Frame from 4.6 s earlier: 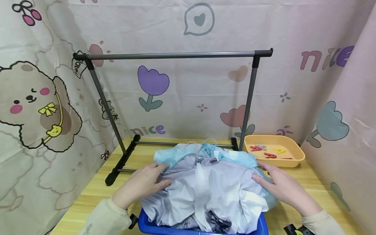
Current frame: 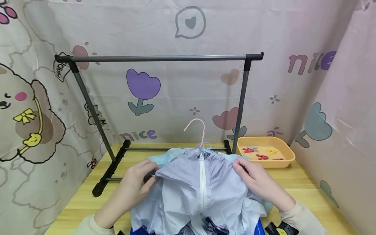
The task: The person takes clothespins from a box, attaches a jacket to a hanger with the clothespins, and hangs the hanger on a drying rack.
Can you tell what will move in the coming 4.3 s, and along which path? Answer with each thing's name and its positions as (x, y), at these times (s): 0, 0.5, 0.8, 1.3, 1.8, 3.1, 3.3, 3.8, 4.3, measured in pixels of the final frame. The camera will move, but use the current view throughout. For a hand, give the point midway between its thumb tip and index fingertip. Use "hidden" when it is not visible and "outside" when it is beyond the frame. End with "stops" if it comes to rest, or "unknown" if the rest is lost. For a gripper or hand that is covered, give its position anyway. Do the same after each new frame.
lavender zip jacket: (201, 191) (201, 192) (203, 190) (205, 187) (205, 184) (200, 183) (200, 185) (201, 187) (200, 190)
pink hanger: (202, 143) (204, 142) (207, 138) (210, 132) (210, 127) (209, 126) (207, 128) (208, 130) (204, 135)
left hand: (154, 177) (151, 177) (152, 173) (148, 171) (137, 169) (114, 173) (115, 175) (117, 168) (142, 159)
right hand: (232, 170) (235, 168) (238, 164) (242, 158) (243, 152) (245, 151) (243, 152) (242, 155) (237, 157)

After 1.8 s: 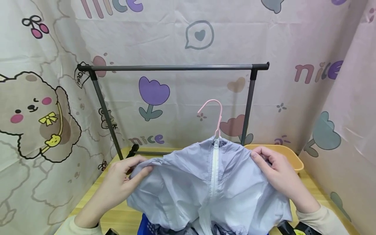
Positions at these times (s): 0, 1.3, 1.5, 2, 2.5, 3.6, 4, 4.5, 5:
lavender zip jacket: (211, 187) (207, 185) (207, 187) (208, 189) (207, 191) (203, 197) stops
pink hanger: (217, 131) (216, 130) (214, 133) (215, 135) (211, 139) (202, 147) (200, 147) (197, 145) (197, 145)
left hand: (147, 170) (126, 172) (126, 175) (128, 168) (153, 160) (164, 175) stops
right hand: (249, 157) (251, 156) (249, 157) (248, 159) (244, 161) (235, 167) (236, 166) (241, 168) (246, 170)

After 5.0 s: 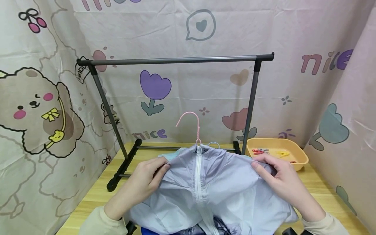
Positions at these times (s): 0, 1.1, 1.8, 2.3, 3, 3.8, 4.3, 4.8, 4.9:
pink hanger: (199, 140) (194, 140) (192, 141) (193, 142) (196, 144) (197, 147) stops
left hand: (164, 170) (160, 171) (158, 171) (157, 174) (155, 178) (156, 181) stops
right hand: (249, 165) (261, 168) (262, 171) (264, 170) (265, 173) (272, 154) (269, 158) (270, 167) (270, 167)

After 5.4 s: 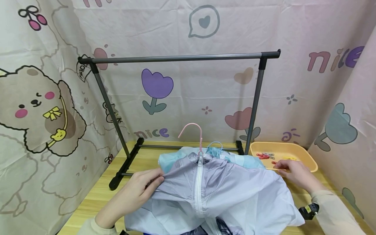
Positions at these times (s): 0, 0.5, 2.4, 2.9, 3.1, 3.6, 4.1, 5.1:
lavender zip jacket: (209, 195) (205, 195) (200, 196) stops
pink hanger: (200, 149) (195, 148) (187, 151) (187, 151) (188, 151) stops
orange plastic tray: (284, 158) (285, 162) (286, 162) (287, 162) (288, 162) stops
left hand: (158, 183) (151, 181) (143, 185) (143, 185) (143, 186) (145, 186) stops
right hand: (274, 173) (276, 172) (263, 163) (263, 163) (264, 163) (266, 165) (266, 169) (267, 169)

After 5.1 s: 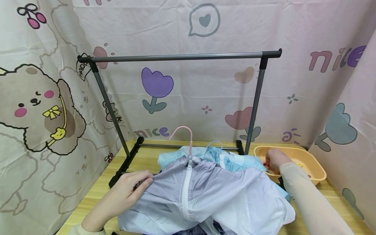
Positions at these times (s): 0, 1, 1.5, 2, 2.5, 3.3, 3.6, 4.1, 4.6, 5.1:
pink hanger: (190, 152) (191, 151) (190, 152) (190, 152) (190, 152) (193, 148) (193, 148) (193, 147) (199, 146) (205, 146)
red clothespin: (266, 164) (267, 162) (269, 158) (270, 157) (267, 159) (260, 151) (264, 147) (264, 149) (259, 157) (252, 161)
left hand: (147, 185) (147, 184) (147, 185) (147, 185) (147, 185) (149, 181) (149, 180) (150, 179) (156, 175) (162, 174)
right hand: (266, 169) (265, 167) (265, 164) (265, 162) (263, 158) (259, 148) (265, 145) (267, 147) (263, 154) (256, 160)

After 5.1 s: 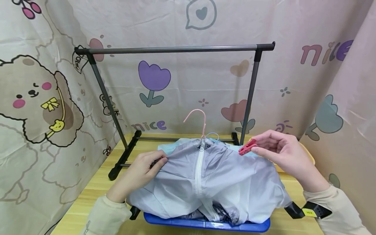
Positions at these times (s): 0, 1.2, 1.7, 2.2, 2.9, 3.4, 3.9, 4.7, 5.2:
red clothespin: (247, 148) (240, 150) stops
right hand: (251, 147) (243, 150) (242, 151) (240, 153) (238, 151) (238, 150) (238, 149) (239, 161) (241, 162)

